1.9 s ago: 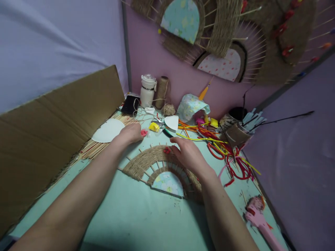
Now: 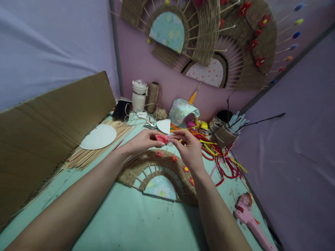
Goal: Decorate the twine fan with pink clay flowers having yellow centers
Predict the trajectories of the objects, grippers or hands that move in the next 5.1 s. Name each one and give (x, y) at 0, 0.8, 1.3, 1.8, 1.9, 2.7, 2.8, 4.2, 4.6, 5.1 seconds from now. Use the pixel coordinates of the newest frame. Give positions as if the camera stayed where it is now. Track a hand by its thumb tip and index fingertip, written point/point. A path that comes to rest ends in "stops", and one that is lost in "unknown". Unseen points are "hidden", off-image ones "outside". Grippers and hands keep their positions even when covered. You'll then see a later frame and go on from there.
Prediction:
pink clay in clear plastic bag: (163, 139) (163, 137) (162, 138) (149, 132) (137, 133) (130, 134) (130, 134) (134, 134) (160, 137) (163, 137)
left hand: (166, 145)/(169, 140) (169, 140)/(168, 142) (169, 143)/(167, 145) (154, 135)/(149, 137) (142, 135)/(136, 137) (171, 137)/(167, 142) (165, 132)/(163, 135) (139, 137)/(136, 135) (165, 138)/(160, 138) (167, 140)/(167, 140)
right hand: (172, 138)/(173, 133) (170, 140)/(172, 133) (169, 142)/(172, 131) (179, 137)/(184, 132) (178, 135)/(182, 131) (168, 142)/(170, 132) (170, 140)/(174, 131) (166, 141)/(166, 141) (164, 139)/(168, 141) (171, 137)/(174, 142)

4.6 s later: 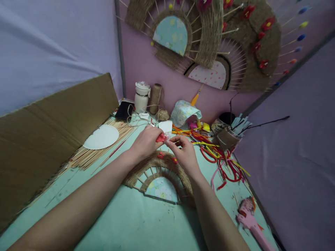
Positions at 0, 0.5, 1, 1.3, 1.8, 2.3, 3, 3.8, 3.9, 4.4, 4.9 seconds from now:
pink clay in clear plastic bag: (162, 138) (166, 138) (167, 138) (167, 140) (166, 145) (168, 144) (167, 145) (137, 138) (134, 137) stops
left hand: (167, 140)/(162, 139) (169, 141)/(169, 141) (169, 143)/(170, 141) (169, 144)/(172, 141) (169, 147)/(170, 147) (174, 144)/(170, 149) (173, 147)/(169, 151) (157, 120)/(163, 126) (161, 127)/(169, 131) (169, 135)/(170, 135) (166, 136)/(169, 133)
right hand: (166, 140)/(170, 142) (173, 139)/(176, 143) (178, 138)/(175, 136) (174, 142)/(173, 140) (169, 144)/(169, 143) (170, 143)/(170, 143) (171, 145)/(173, 149) (173, 143)/(171, 139) (172, 141)/(170, 139) (173, 141)/(167, 139) (182, 137)/(177, 135)

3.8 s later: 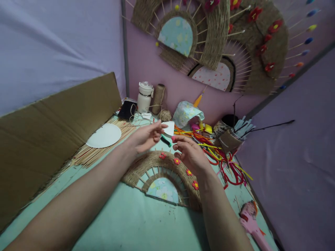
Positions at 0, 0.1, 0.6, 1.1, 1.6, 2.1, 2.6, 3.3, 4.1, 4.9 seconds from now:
pink clay in clear plastic bag: (140, 137) (137, 137) (137, 137) (137, 137) (137, 137) (137, 137) (137, 137) (135, 137) (133, 138) (132, 137)
small pinch of pink clay: (173, 139) (173, 139) (173, 139) (173, 133) (170, 134) (170, 134) (167, 142) hidden hidden hidden
left hand: (160, 120)/(166, 127) (163, 128)/(171, 131) (172, 136)/(173, 136) (168, 136)/(172, 133) (168, 134)/(170, 131) (168, 135)/(169, 131) (162, 129)/(164, 130) (144, 115)/(146, 118) (120, 102)/(121, 101) (123, 103)/(123, 102)
right hand: (176, 143)/(174, 139) (175, 141)/(173, 140) (175, 141)/(170, 139) (185, 138)/(180, 135) (184, 138)/(179, 137) (182, 139)/(177, 137) (171, 145)/(167, 144) (169, 141)/(167, 142) (137, 135)/(135, 137) (136, 134)/(135, 136)

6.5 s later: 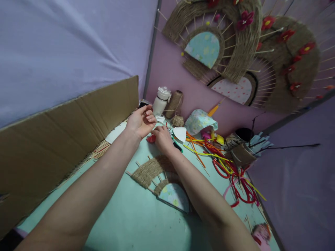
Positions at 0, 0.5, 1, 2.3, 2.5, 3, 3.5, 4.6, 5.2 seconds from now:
left hand: (148, 107)/(149, 106) (149, 107)/(149, 106) (150, 107)/(151, 107) (155, 111)/(156, 108) (169, 123)/(171, 114) (171, 120)/(187, 122) (170, 115)/(186, 121) (167, 111)/(186, 119) (174, 116)/(193, 126)
right hand: (155, 133)/(149, 133) (157, 136)/(153, 136) (159, 141)/(154, 137) (166, 133)/(164, 125) (186, 132)/(183, 126) (182, 148)/(182, 130) (181, 152)/(176, 131) (186, 149)/(181, 130) (190, 143)/(192, 132)

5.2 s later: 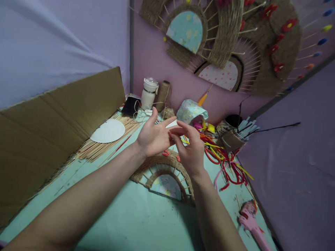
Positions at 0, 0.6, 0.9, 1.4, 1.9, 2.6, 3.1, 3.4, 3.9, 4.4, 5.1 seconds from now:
left hand: (157, 106)/(180, 116) (162, 114)/(162, 115) (162, 115)/(163, 116) (165, 120)/(166, 122) (159, 153)/(164, 148) (160, 155)/(165, 151) (159, 158)/(163, 152) (159, 160)/(164, 155) (162, 163)/(168, 158) (165, 153)/(172, 144) (166, 154)/(174, 146)
right hand: (176, 133)/(176, 122) (166, 148)/(164, 141) (166, 149)/(162, 144) (169, 147)/(164, 140) (176, 176)/(174, 169) (179, 187)/(175, 177) (178, 188)/(174, 179) (176, 189)/(173, 178) (173, 187)/(169, 177) stops

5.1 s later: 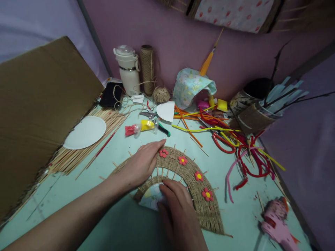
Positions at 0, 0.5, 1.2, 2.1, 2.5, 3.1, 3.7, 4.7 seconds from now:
yellow clay in clear plastic bag: (148, 125) (148, 125) (148, 125) (148, 125) (148, 125) (153, 119) (191, 156) (195, 165)
left hand: (156, 154)/(166, 142) (156, 158)/(166, 143) (153, 163)/(165, 149) (164, 167)/(170, 150) (141, 129)/(140, 114) (154, 124)/(152, 120) (190, 160)/(198, 154) (195, 164)/(201, 161)
right hand: (165, 200)/(160, 187) (165, 200)/(160, 187) (164, 201)/(159, 188) (163, 204)/(158, 190) (164, 205)/(159, 192) (165, 206)/(159, 194) (210, 172)/(207, 167) (215, 177)/(205, 174)

